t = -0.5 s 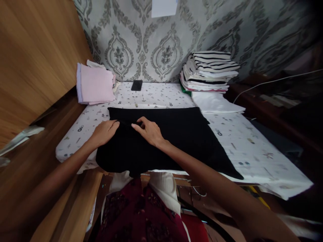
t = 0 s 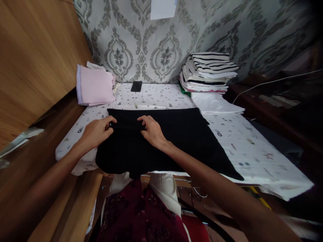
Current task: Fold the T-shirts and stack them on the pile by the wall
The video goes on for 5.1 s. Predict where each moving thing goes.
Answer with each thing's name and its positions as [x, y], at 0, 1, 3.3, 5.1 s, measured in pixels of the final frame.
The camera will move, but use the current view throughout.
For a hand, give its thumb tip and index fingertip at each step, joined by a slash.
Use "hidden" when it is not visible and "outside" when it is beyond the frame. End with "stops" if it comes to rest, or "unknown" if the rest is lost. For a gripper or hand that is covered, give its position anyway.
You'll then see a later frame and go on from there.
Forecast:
black T-shirt: [167, 136] [157, 139] [161, 128] [156, 131]
left hand: [110, 129]/[116, 124] [124, 153]/[129, 146] [122, 113]/[122, 112] [105, 136]/[103, 134]
right hand: [144, 131]/[136, 122] [181, 159]/[175, 149] [214, 134]/[215, 138] [217, 131]/[217, 139]

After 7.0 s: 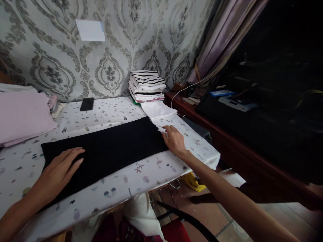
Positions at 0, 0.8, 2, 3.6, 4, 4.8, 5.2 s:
black T-shirt: [106, 151] [116, 147] [111, 151] [83, 166] [71, 168] [80, 160] [85, 162]
left hand: [82, 162]/[86, 152] [87, 154]/[90, 139] [123, 133]/[125, 134] unknown
right hand: [163, 132]/[161, 128] [155, 133]/[151, 129] [155, 131]/[158, 132] [79, 151]/[81, 151] [78, 152]/[76, 150] [87, 184]/[75, 178] [126, 169]/[119, 159]

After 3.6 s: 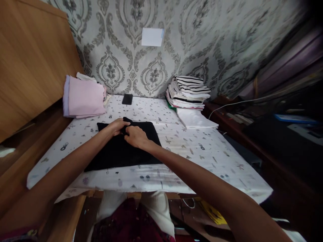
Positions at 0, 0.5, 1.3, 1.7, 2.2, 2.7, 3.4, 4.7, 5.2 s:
black T-shirt: [126, 149] [123, 148] [127, 144] [129, 147] [136, 146] [135, 146] [133, 146] [105, 141] [105, 145]
right hand: [126, 136]/[126, 137] [130, 138]/[128, 135] [134, 165]/[126, 157] [162, 165]/[158, 154] [170, 160]/[163, 158] [166, 158]/[165, 157] [163, 155]/[168, 158] [82, 162]/[77, 158] [81, 184]/[82, 165]

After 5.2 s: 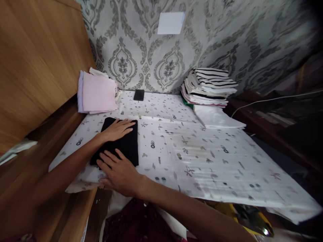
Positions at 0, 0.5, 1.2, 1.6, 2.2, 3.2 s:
black T-shirt: [119, 143] [119, 142] [115, 144] [116, 146] [119, 141] [205, 145]
left hand: [131, 129]/[135, 123] [125, 123]/[127, 118] [99, 149]/[101, 144] [99, 152]/[102, 150] [110, 158]/[110, 160] unknown
right hand: [97, 181]/[97, 162] [106, 178]/[101, 167] [132, 136]/[132, 130] [124, 120]/[128, 121] [124, 123]/[124, 121] [228, 145]/[231, 138]

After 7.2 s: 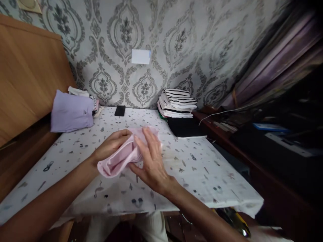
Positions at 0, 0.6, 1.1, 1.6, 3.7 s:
pink printed T-shirt: [129, 151] [198, 166] [191, 167] [113, 172] [120, 156]
left hand: [136, 138]/[133, 138] [127, 151]/[130, 140] [88, 111]/[86, 109] [82, 123]/[80, 123] unknown
right hand: [128, 160]/[134, 136] [211, 158]/[219, 155] unknown

